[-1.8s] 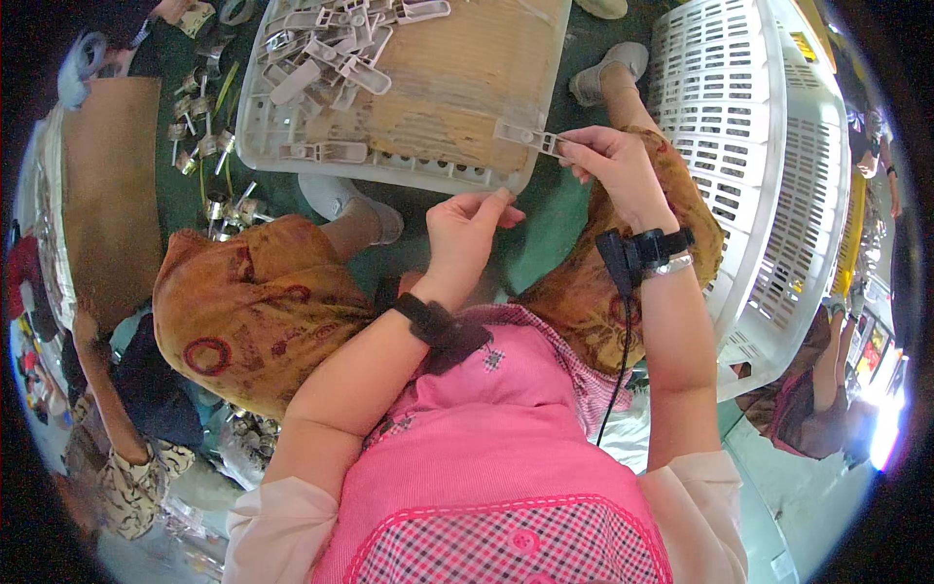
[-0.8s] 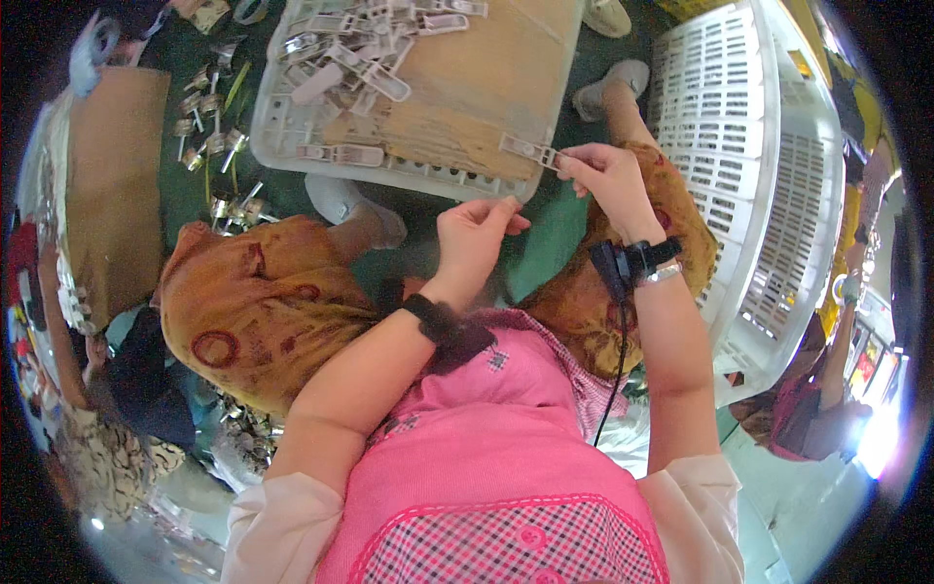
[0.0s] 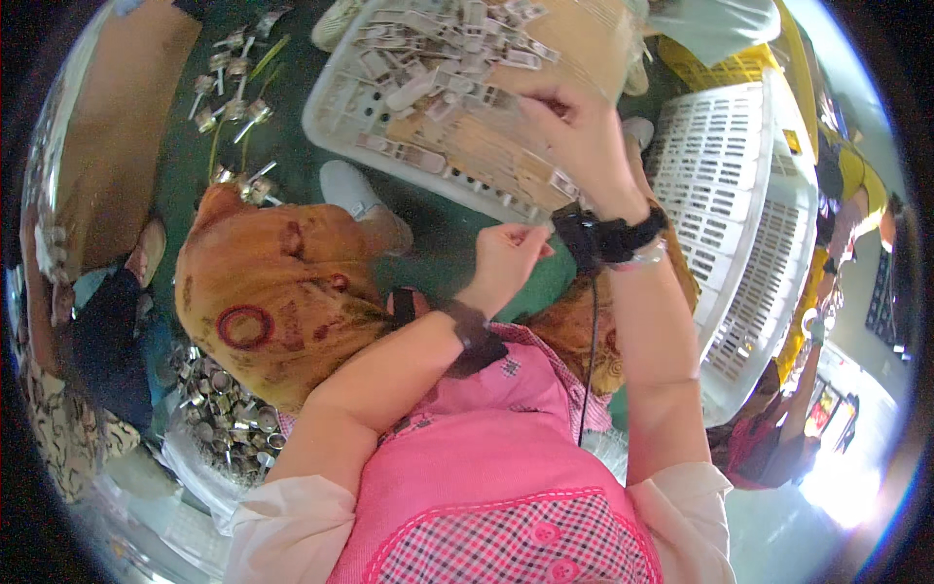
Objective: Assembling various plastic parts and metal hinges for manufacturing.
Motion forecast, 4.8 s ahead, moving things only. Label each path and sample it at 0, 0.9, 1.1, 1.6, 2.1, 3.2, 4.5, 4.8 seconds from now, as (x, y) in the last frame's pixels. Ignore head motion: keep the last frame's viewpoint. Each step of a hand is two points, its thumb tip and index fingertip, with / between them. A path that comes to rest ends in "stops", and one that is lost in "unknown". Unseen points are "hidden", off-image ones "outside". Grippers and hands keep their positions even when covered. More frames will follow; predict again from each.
white plastic clip: (504, 99) (583, 167) stops
white plastic clip: hidden (513, 57) (513, 57) (513, 57) (513, 57) (610, 124) (588, 142) (588, 150)
right hand: (525, 103)/(528, 102) (604, 183)/(591, 172) (600, 181)/(587, 173) (597, 178)/(586, 168) (618, 168)/(621, 155) (634, 136)/(630, 123) (605, 155)/(597, 149) (618, 148)/(620, 135)

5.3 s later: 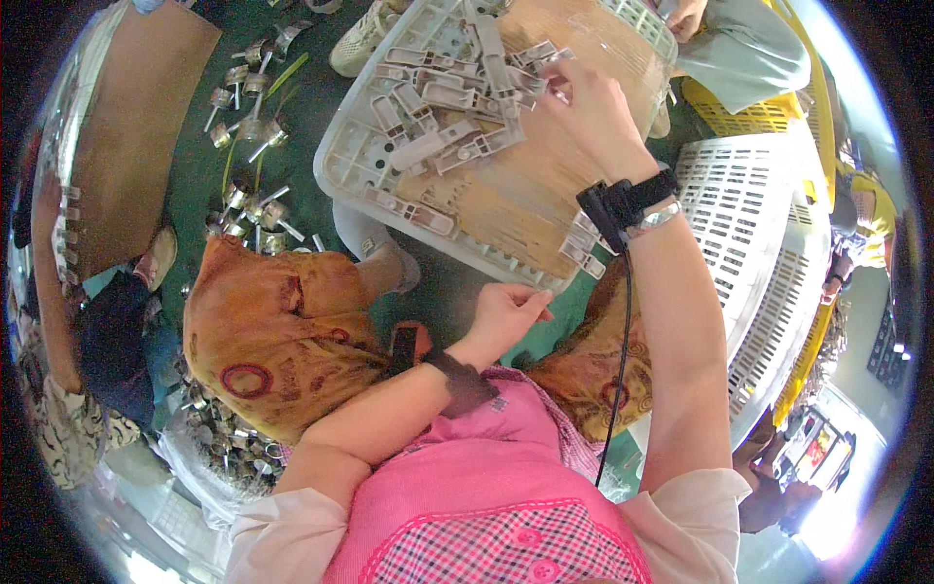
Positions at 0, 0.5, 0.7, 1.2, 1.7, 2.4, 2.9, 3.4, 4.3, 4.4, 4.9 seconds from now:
white plastic clip: (540, 85) (651, 141) (665, 188) (631, 166) (616, 172) (609, 176) (605, 174) (610, 177) (620, 182) stops
white plastic clip: hidden (518, 131) (518, 131) (518, 131) (518, 131) (518, 131) (518, 131) (524, 127) (623, 139) (620, 144) (607, 148)
right hand: (544, 96)/(546, 75) (633, 143)/(651, 120) (688, 184)/(681, 174) (652, 187)/(642, 174) (636, 190)/(627, 181) (630, 190)/(621, 182) (624, 190)/(619, 184) (554, 145)/(564, 120) (655, 162)/(644, 155) (652, 165)/(642, 158) (641, 166)/(633, 159)

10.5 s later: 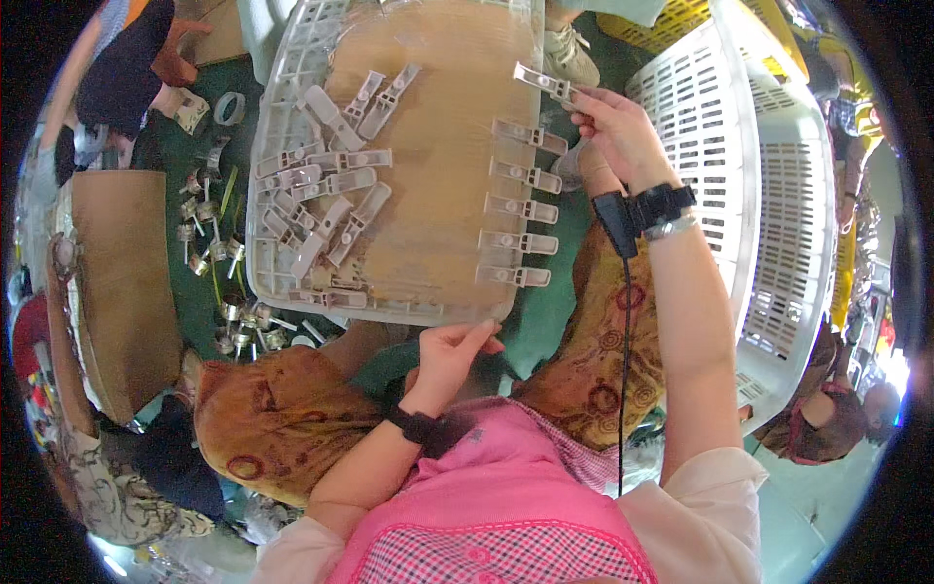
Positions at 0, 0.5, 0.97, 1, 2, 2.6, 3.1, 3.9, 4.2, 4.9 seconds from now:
white plastic clip: (550, 85) (530, 100) (528, 100) (529, 100) (533, 101) hidden hidden (525, 121) hidden hidden
round metal fixture with stem: hidden hidden hidden hidden hidden hidden (570, 430) (699, 437) (524, 296) (492, 267)
left hand: (489, 326)/(497, 334) (487, 327)/(496, 332) (488, 326)/(496, 333) (488, 326)/(496, 333) (488, 315)/(495, 319) (467, 293)/(470, 294) (443, 267)/(445, 264) (475, 297)/(481, 303) (495, 297)/(502, 300) (495, 304)/(502, 310)
right hand: (580, 98)/(569, 92) (557, 104)/(549, 103) (555, 107)/(547, 104) (555, 107)/(547, 104) (550, 102)/(549, 99) (813, 387)/(839, 362) (569, 426)/(578, 430) (671, 449)/(720, 439) (527, 323)/(550, 277) (503, 292)/(509, 247)

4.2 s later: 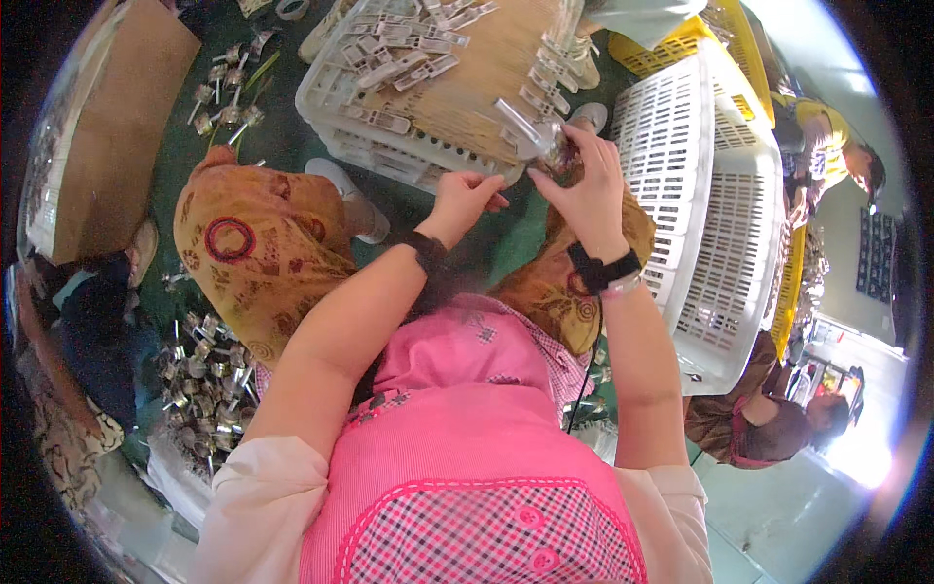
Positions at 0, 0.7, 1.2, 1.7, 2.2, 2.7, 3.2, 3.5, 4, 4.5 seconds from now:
round metal fixture with stem: (546, 145) (517, 133) (519, 135) (519, 130) (517, 129) (516, 136) (523, 137) (528, 126) (536, 117) (536, 108)
left hand: (501, 179)/(503, 189) (501, 182)/(503, 195) (509, 175)/(506, 183) (516, 161)/(514, 169) (516, 122)/(528, 150) (492, 112)/(492, 73) (505, 155)/(510, 107) (516, 145)/(518, 108) (529, 132)/(519, 104) (535, 120)/(516, 98)
right hand: (542, 172)/(569, 130) (519, 157)/(535, 118) (521, 160)/(532, 119) (528, 146)/(534, 115) (533, 151)/(534, 118) (518, 174)/(529, 121) (525, 166)/(534, 122) (529, 151)/(540, 116) (539, 147)/(553, 82) (534, 132)/(545, 91)

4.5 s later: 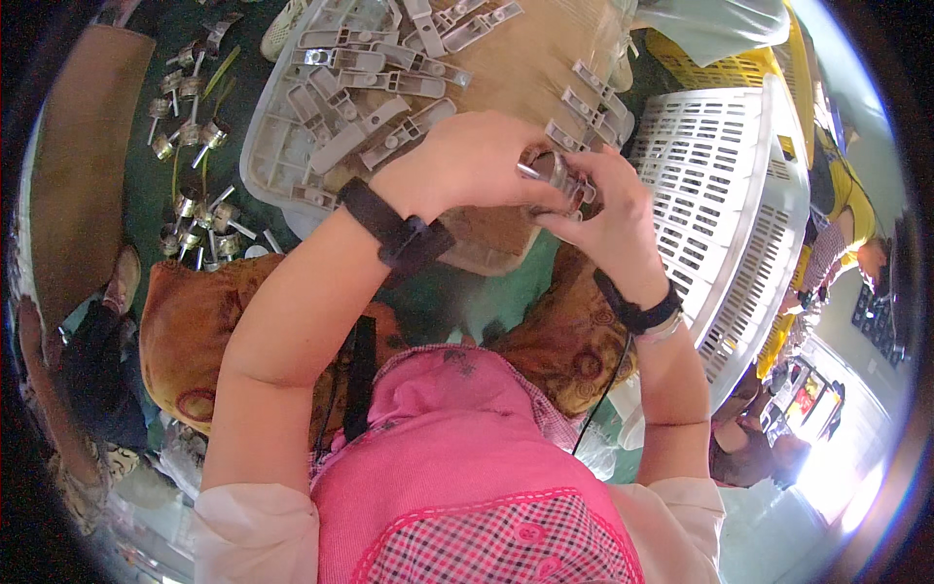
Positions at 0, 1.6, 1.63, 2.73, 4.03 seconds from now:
round metal fixture with stem: (559, 184) (611, 120) (611, 121) (623, 102) (617, 64)
left hand: (555, 211)/(536, 155) (606, 124)/(578, 95) (605, 122)/(574, 94) (620, 118)/(586, 72) (615, 76)/(576, 23)
right hand: (552, 216)/(576, 161) (600, 149)/(609, 91) (598, 155)/(614, 90) (604, 126)/(625, 73) (621, 73)/(627, 57)

